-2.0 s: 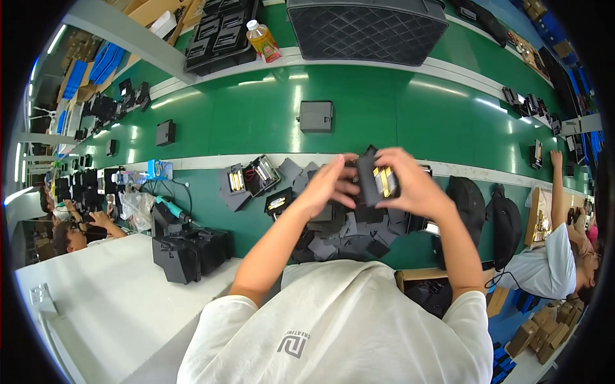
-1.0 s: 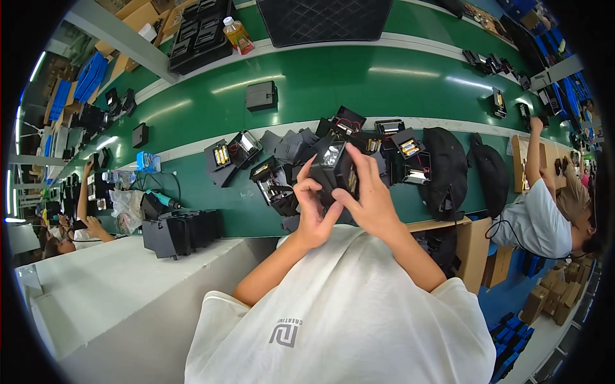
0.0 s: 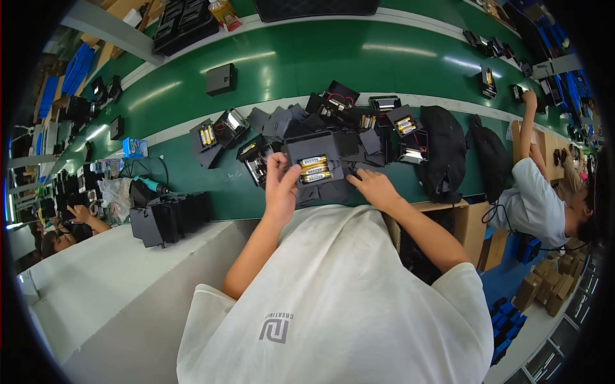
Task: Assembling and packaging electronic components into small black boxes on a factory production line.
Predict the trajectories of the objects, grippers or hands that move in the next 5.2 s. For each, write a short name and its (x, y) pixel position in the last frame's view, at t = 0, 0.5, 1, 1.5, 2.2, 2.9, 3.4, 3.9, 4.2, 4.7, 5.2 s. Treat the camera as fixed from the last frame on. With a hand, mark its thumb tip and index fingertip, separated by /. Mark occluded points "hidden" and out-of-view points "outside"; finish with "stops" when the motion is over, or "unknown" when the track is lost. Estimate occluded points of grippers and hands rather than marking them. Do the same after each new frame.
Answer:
black battery box: (314, 161) (331, 154) (347, 161) (339, 115) (355, 83) (236, 70) stops
black battery box: (407, 134) (407, 134) (407, 134) hidden hidden (407, 136) (397, 141) (382, 142) (375, 141) (361, 150) (344, 179)
left hand: (294, 165)/(284, 162) (323, 176)/(308, 163) (331, 190)/(307, 170) (315, 144)/(293, 130) (322, 117)/(302, 103) (305, 113)/(300, 102) (392, 154)/(387, 139) (365, 141)/(359, 122) (360, 138)/(352, 120) (351, 153)/(342, 127) (324, 174)/(322, 154)
right hand: (360, 187)/(355, 174) (348, 168)/(356, 160) (347, 170)/(351, 138) (395, 125)/(410, 108) (382, 122)/(395, 105) (403, 143)/(419, 127) (409, 138)/(421, 135) (383, 161)/(408, 135) (373, 162)/(397, 135) (360, 169)/(375, 139) (399, 160)/(406, 147)

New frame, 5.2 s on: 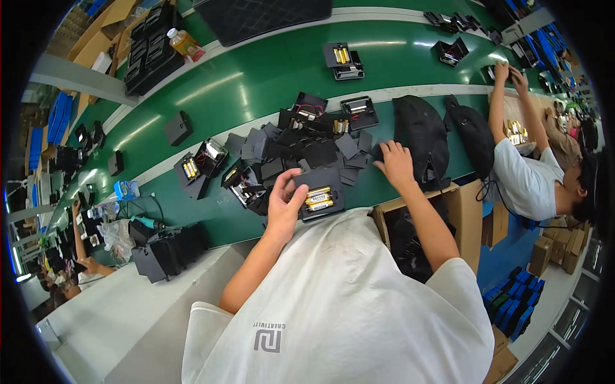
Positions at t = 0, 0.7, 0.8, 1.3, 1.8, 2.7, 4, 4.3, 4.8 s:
black battery box: (320, 192) (322, 184) (320, 185) (309, 183) (255, 127) (135, 135) stops
black battery box: (343, 60) (343, 60) (343, 60) (343, 60) (343, 60) (268, 132) (324, 214) (299, 187) (301, 191)
flat black battery cover: (378, 152) (323, 193) (321, 192) hidden hidden hidden hidden hidden hidden
flat black battery cover: hidden hidden hidden hidden hidden hidden (373, 141) (320, 183) (317, 196)
left hand: (303, 189)/(298, 170) (306, 190)/(304, 162) (307, 192)/(302, 161) (305, 188)/(293, 154) (245, 126)/(230, 117) (281, 161)/(266, 140) (314, 218)/(314, 201) (293, 189)/(296, 178) (298, 191)/(310, 177)
right hand: (379, 157)/(384, 144) (331, 214)/(330, 197) (330, 209)/(329, 193) (322, 183)/(317, 143) (286, 102)/(286, 67) (285, 136)/(296, 101) (371, 146)/(373, 138) (347, 190)/(331, 181) (334, 211)/(314, 206)

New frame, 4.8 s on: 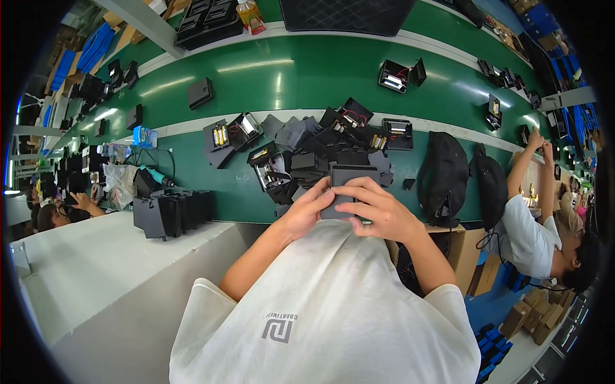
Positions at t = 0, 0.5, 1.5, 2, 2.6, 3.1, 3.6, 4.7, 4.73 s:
black battery box: (352, 190) (344, 174) (309, 74) (281, 70) (241, 67) stops
black battery box: (397, 76) (397, 76) (397, 76) (316, 39) (305, 121) (312, 150) (327, 151) (333, 159) (337, 158)
left hand: (329, 190)/(342, 180) (320, 177)/(340, 171) (315, 108)/(308, 99) (282, 85)/(267, 79) (306, 137)/(313, 133) (318, 156)/(313, 151) (320, 170)/(310, 169) (322, 177)/(313, 170) (324, 179)/(315, 171)
right hand: (358, 219)/(344, 208) (367, 206)/(355, 194) (354, 92)/(365, 75) (328, 72)/(336, 68) (352, 175)/(338, 153) (334, 189)/(333, 150) (334, 182)/(340, 144) (375, 177)/(374, 161) (366, 179)/(365, 163)

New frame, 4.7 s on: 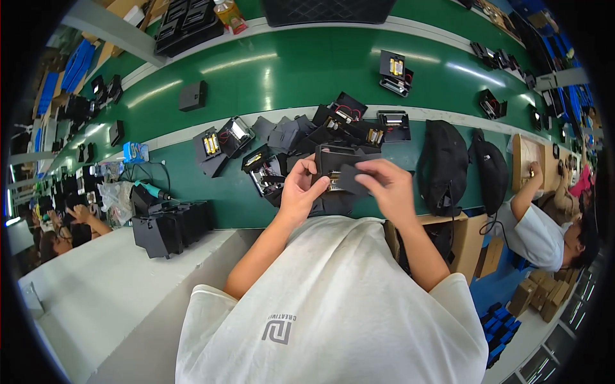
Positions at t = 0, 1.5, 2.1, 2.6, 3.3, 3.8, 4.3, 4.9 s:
black battery box: (336, 170) (332, 152) (276, 85) (264, 81) (253, 82) (352, 129) (343, 169) (347, 179)
black battery box: (395, 73) (395, 73) (322, 68) (308, 70) (376, 67) (396, 119) (409, 170) (409, 170)
left hand: (322, 181)/(313, 173) (318, 162)/(303, 154) (275, 88)/(261, 80) (273, 93)/(267, 73) (265, 95)/(249, 70) (358, 161)/(347, 118) (337, 171)/(327, 142) (326, 175)/(318, 145)
right hand: (366, 179)/(364, 163) (335, 154)/(340, 136) (317, 84)/(331, 54) (305, 88)/(317, 56) (363, 85)/(382, 55) (391, 161)/(407, 131) (358, 183)/(373, 140) (339, 201)/(358, 152)

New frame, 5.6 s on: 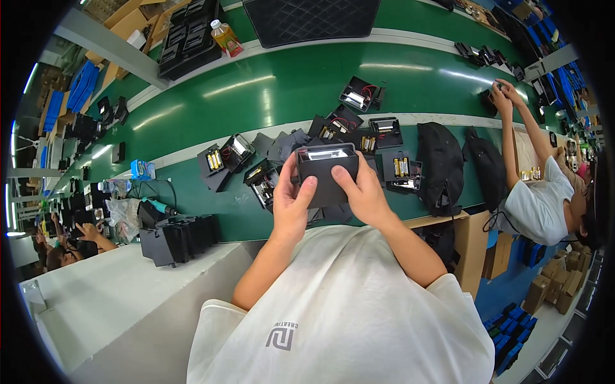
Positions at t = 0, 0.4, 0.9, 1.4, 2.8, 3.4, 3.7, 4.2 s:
black battery box: (327, 175) (313, 132) (273, 103) (255, 98) (175, 121) stops
black battery box: (361, 94) (361, 94) (331, 92) (313, 93) (294, 148) (283, 183) (267, 189) (273, 172)
left hand: (312, 178)/(300, 151) (301, 135)/(295, 122) (268, 104)/(257, 104) (278, 114)/(267, 95) (306, 154)/(286, 140) (289, 194)/(280, 181) (264, 195)/(265, 185) (273, 184)/(263, 166)
right hand: (331, 175)/(338, 155) (344, 123)/(352, 108) (356, 113)/(353, 80) (333, 91)/(306, 83) (318, 177)/(332, 116) (308, 189)/(306, 151) (288, 139)/(282, 129) (302, 156)/(295, 148)

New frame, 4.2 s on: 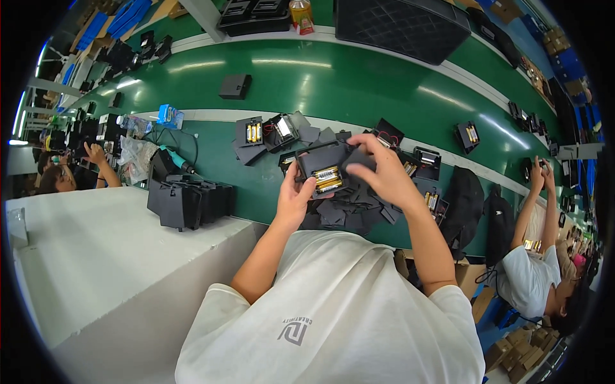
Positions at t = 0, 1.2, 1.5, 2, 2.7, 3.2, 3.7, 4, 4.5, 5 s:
black battery box: (325, 171) (381, 159) (357, 94) (271, 75) stops
black battery box: (467, 136) (467, 136) (438, 112) (441, 100) (397, 185) (378, 186) (310, 196) (310, 186) (357, 186) (381, 175)
flat black battery cover: hidden hidden hidden hidden hidden hidden (307, 132) (332, 144) (355, 195) hidden
left hand: (314, 180)/(308, 157) (350, 171)/(345, 150) (344, 101)/(337, 95) (371, 110)/(373, 103) (361, 181)/(361, 159) (365, 197)/(352, 160) (292, 196)/(289, 176) (295, 186)/(289, 167) (344, 194)/(338, 164) (370, 182)/(367, 149)
right hand: (355, 164)/(351, 154) (382, 167)/(389, 133) (421, 132)/(439, 109) (405, 144)/(418, 106) (382, 212)/(401, 167) (363, 215)/(384, 176) (320, 149)/(317, 136) (340, 146)/(338, 133) (369, 195)/(370, 178) (390, 181)/(401, 151)

